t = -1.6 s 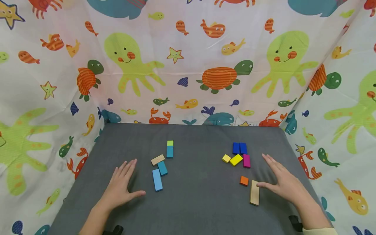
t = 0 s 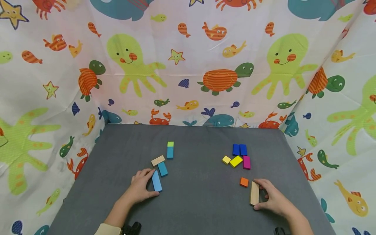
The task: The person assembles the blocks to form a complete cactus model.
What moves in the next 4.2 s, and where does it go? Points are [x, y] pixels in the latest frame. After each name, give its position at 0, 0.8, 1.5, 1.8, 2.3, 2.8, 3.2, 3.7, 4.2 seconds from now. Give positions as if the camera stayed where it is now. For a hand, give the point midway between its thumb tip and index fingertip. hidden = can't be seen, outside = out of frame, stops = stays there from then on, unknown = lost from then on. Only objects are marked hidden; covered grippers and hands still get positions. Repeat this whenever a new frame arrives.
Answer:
long light blue block: [157, 181] [168, 183] [183, 183] [190, 186] [201, 191] [206, 194] stops
long natural wood block: [254, 194] [255, 194] [255, 194] [255, 194] [255, 194] [255, 194] [256, 193] [249, 179] [232, 171]
left hand: [159, 180] [170, 181] [186, 181] [193, 184] [204, 188] [208, 192] [207, 191] [205, 193] [205, 193]
right hand: [253, 192] [253, 193] [253, 193] [252, 192] [253, 192] [252, 192] [254, 192] [247, 178] [232, 170]

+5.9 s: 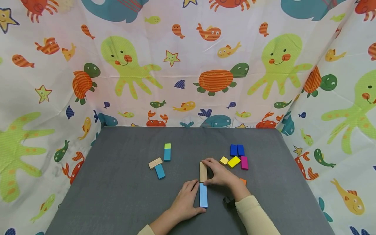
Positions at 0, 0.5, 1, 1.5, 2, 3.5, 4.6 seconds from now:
small yellow square block: [224, 161] [224, 161] [224, 161] [224, 161] [224, 160] [216, 156] [203, 158]
left hand: [205, 195] [205, 193] [206, 189] [208, 184] stops
right hand: [203, 171] [202, 170] [203, 168] [217, 159] [223, 160] [216, 155] [203, 157]

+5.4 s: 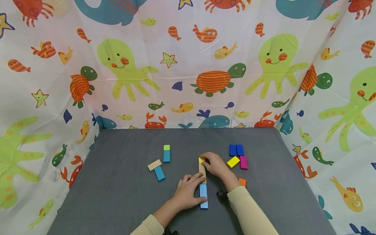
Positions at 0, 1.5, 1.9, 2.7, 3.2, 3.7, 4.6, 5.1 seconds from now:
small orange square block: [243, 182] [243, 182] [243, 182] [240, 183] [234, 175] stops
right hand: [202, 159] [226, 164] [238, 174] [239, 181] [233, 175] [231, 175] [236, 162] [233, 161]

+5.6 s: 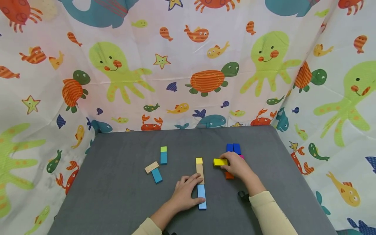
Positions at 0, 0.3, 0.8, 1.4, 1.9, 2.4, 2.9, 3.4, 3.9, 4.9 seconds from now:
yellow rectangular block: [220, 163] [215, 165] [210, 168] stops
magenta rectangular block: [243, 157] [243, 157] [243, 157] [243, 157] [243, 157] [243, 157] [240, 162] [240, 161] [236, 157] [218, 156]
right hand: [221, 163] [215, 165] [211, 168] [211, 163] [225, 158] [235, 158] [239, 161] [240, 161] [236, 156] [218, 155]

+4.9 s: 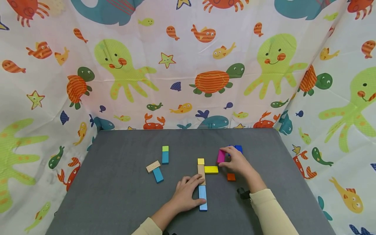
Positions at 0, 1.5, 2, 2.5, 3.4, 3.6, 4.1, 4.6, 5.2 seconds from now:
dark blue rectangular block: [239, 149] [239, 149] [239, 149] [239, 149] [239, 151] [239, 151] [241, 152] [240, 145] [232, 144]
right hand: [220, 156] [216, 154] [228, 149] [235, 149] [237, 150] [237, 149] [240, 150] [239, 144] [232, 144]

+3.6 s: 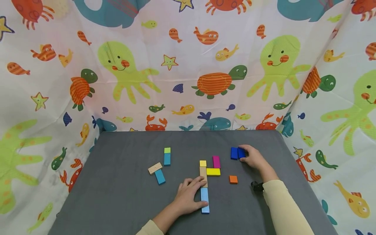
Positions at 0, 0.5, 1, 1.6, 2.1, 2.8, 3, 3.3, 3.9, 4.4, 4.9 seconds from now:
dark blue rectangular block: [241, 153] [243, 154] [242, 147] [234, 146] [228, 146] [219, 146] [218, 148] [217, 149] stops
right hand: [240, 151] [243, 152] [241, 146] [234, 146] [227, 145] [219, 145] [218, 146] [216, 147] [215, 148] [215, 149] [218, 146]

